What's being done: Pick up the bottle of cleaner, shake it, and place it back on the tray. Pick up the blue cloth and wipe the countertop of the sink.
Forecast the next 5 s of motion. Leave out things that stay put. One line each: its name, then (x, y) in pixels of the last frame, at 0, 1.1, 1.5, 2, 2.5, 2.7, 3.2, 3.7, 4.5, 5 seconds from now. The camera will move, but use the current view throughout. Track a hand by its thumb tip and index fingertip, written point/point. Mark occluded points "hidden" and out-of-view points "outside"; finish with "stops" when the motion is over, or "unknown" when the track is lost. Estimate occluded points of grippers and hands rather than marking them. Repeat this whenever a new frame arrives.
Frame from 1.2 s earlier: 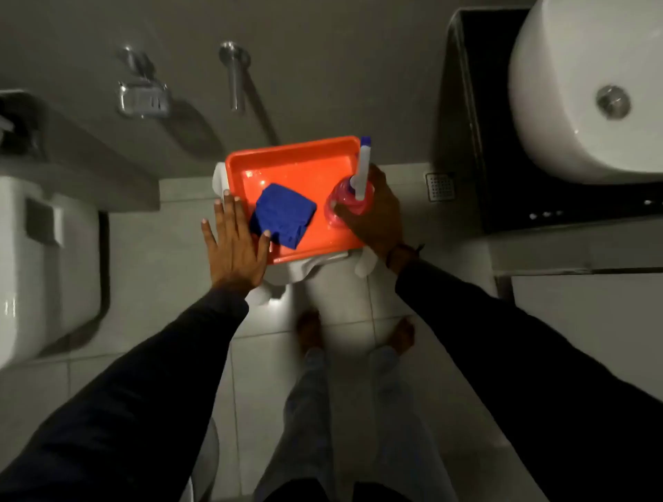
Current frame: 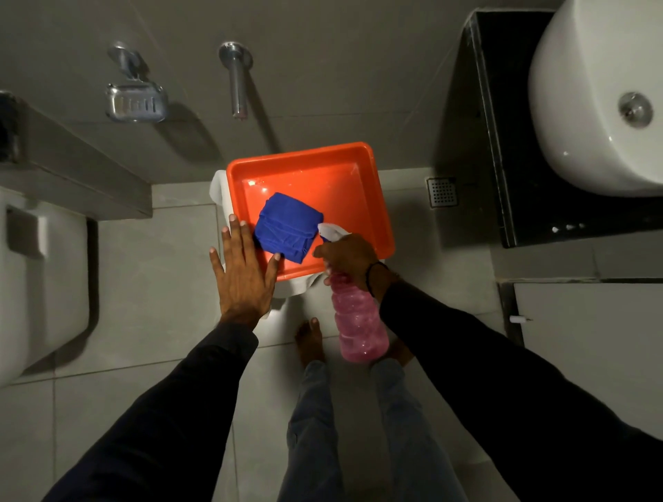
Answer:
pink spray bottle: (354, 305) (362, 195) stops
folded blue cloth: (287, 227) (287, 227) (293, 223) (367, 258) (573, 257) (569, 233) (572, 223) outside (641, 232) (558, 237)
left hand: (279, 253)/(241, 224) (279, 220)/(261, 205) (274, 211)/(263, 209) (339, 249)/(333, 248) (528, 242)/(524, 244) (531, 227)/(523, 229) (615, 85)/(580, 67) (661, 91)/(618, 53) outside/(640, 48) (533, 235)/(512, 247)
right hand: (314, 254)/(315, 229) (320, 238)/(334, 245) (292, 228)/(304, 234) (375, 258)/(389, 261) (583, 254)/(584, 258) (591, 238)/(590, 237) (541, 261)/(547, 218) outside (608, 269)/(617, 228) (548, 255)/(546, 227)

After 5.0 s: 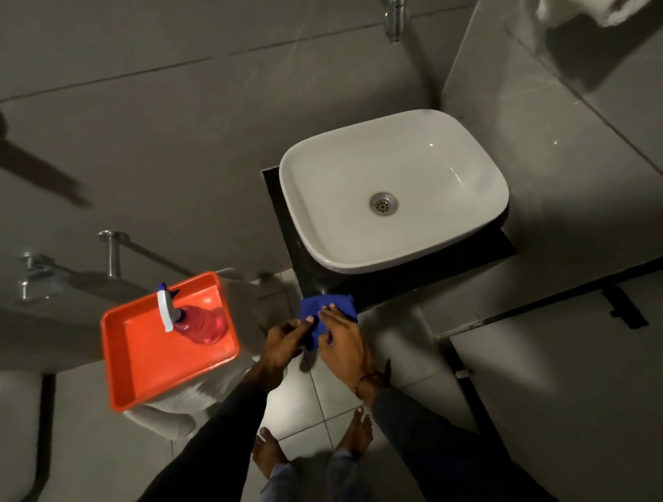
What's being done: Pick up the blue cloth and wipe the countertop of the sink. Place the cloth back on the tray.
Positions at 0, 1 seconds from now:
folded blue cloth: (326, 318) (143, 385)
left hand: (310, 320)/(311, 331) (122, 388)/(121, 392)
right hand: (323, 334)/(322, 310) (154, 383)/(166, 387)

